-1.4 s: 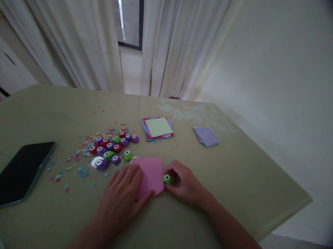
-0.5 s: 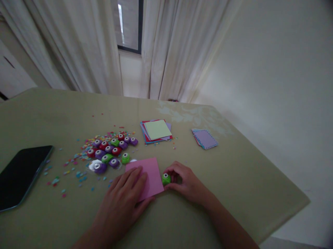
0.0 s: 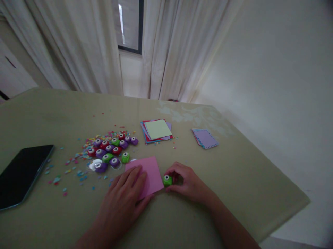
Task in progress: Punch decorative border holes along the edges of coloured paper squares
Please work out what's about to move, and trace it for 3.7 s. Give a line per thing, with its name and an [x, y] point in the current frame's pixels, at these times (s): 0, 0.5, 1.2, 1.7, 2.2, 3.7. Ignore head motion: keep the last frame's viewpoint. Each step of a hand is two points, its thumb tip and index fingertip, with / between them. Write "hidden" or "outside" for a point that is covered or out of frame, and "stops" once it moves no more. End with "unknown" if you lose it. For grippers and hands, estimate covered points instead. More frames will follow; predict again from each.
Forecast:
left hand: [149, 192]/[146, 175] [149, 191]/[146, 174] [141, 188]/[151, 183] [136, 191]/[152, 185] [150, 193]/[152, 183] [137, 193]/[149, 182]

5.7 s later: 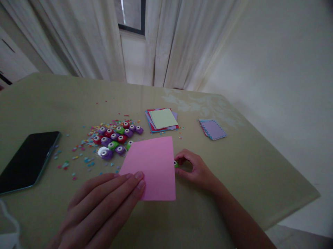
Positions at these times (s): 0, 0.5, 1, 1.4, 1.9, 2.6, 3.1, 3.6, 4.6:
pink paper square: [148, 169] [151, 165] [151, 163] [151, 163] [152, 164] [153, 168] stops
left hand: [112, 210]/[143, 191] [136, 185]/[155, 179] [152, 184]/[155, 176] [152, 183]/[155, 175] [136, 173]/[145, 165] [134, 182]/[145, 172] [137, 182]/[146, 175] [138, 182]/[146, 172] [139, 178]/[145, 177]

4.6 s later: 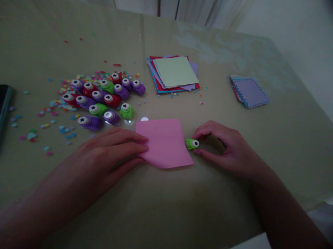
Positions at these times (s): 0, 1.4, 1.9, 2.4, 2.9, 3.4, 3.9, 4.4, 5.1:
pink paper square: [162, 144] [160, 146] [161, 146] [161, 147] [161, 147] [161, 144] [156, 139] [158, 138] [155, 136]
green craft punch: [193, 144] [192, 144] [192, 145] [192, 144] [192, 145] [188, 145] [187, 142] [187, 135] [186, 145]
left hand: [141, 158]/[150, 155] [137, 154]/[149, 153] [138, 178]/[150, 151] [141, 161]/[150, 153] [146, 153]/[153, 146] [163, 161]/[167, 132] [155, 152]/[159, 129] [155, 152]/[160, 130] [155, 150]/[157, 127]
right hand: [195, 149]/[194, 141] [195, 149]/[194, 141] [195, 150]/[194, 141] [195, 150]/[194, 142] [194, 150]/[193, 140] [190, 151]/[187, 143] [189, 149]/[186, 140] [187, 142]/[187, 133] [187, 152]/[184, 144]

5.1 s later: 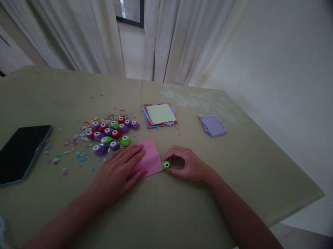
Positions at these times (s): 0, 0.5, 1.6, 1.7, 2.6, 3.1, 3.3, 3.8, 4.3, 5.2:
green craft punch: [166, 165] [164, 165] [160, 173] [160, 173] [160, 175] [160, 176] [160, 176] [161, 176] [162, 175] [165, 173]
left hand: [143, 170]/[146, 151] [144, 171]/[148, 151] [138, 178]/[150, 157] [138, 178]/[149, 156] [141, 179]/[150, 157] [141, 179]/[150, 156] [141, 179]/[150, 157] [141, 179]/[150, 157] [155, 183]/[168, 174] [154, 181]/[168, 180]
right hand: [167, 171]/[165, 163] [164, 171]/[162, 162] [161, 179]/[159, 169] [160, 180]/[159, 170] [162, 181]/[160, 172] [162, 182]/[160, 172] [163, 182]/[160, 173] [162, 183]/[160, 172] [169, 186]/[164, 179] [166, 180]/[167, 183]

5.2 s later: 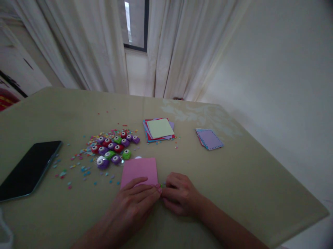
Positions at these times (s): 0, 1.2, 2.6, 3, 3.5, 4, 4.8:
green craft punch: [162, 187] [158, 188] [187, 153] stops
green craft punch: [126, 154] [126, 154] [167, 163] [160, 173] [159, 172] [155, 178] [156, 179]
left hand: [151, 196]/[165, 194] [146, 194]/[156, 173] [145, 184]/[151, 166] [144, 182]/[148, 165] stops
right hand: [162, 195]/[164, 198] [161, 192]/[156, 187] [168, 167]/[165, 159] [161, 177]/[158, 170] [160, 177]/[158, 170] [157, 182]/[153, 175] [157, 183]/[154, 175]

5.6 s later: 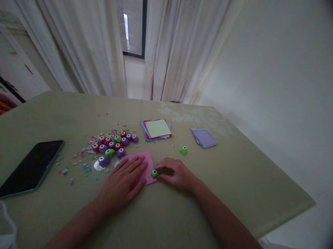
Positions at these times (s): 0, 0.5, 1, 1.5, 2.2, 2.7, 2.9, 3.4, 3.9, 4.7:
pink paper square: [138, 169] [138, 168] [134, 170] [134, 170] [141, 181] [142, 176] stops
green craft punch: [155, 174] [155, 175] hidden hidden [173, 144] stops
purple craft punch: [121, 153] [121, 153] [121, 153] [121, 153] [120, 153] [165, 165] [163, 168] [160, 171] [159, 170] [157, 174]
left hand: [143, 180]/[148, 164] [146, 176]/[151, 157] [183, 154]/[186, 143] [171, 161]/[177, 151] [148, 190]/[154, 178] [150, 187]/[153, 164] [150, 185]/[152, 164] stops
right hand: [156, 177]/[153, 170] [157, 180]/[152, 172] [138, 159]/[129, 152] unknown

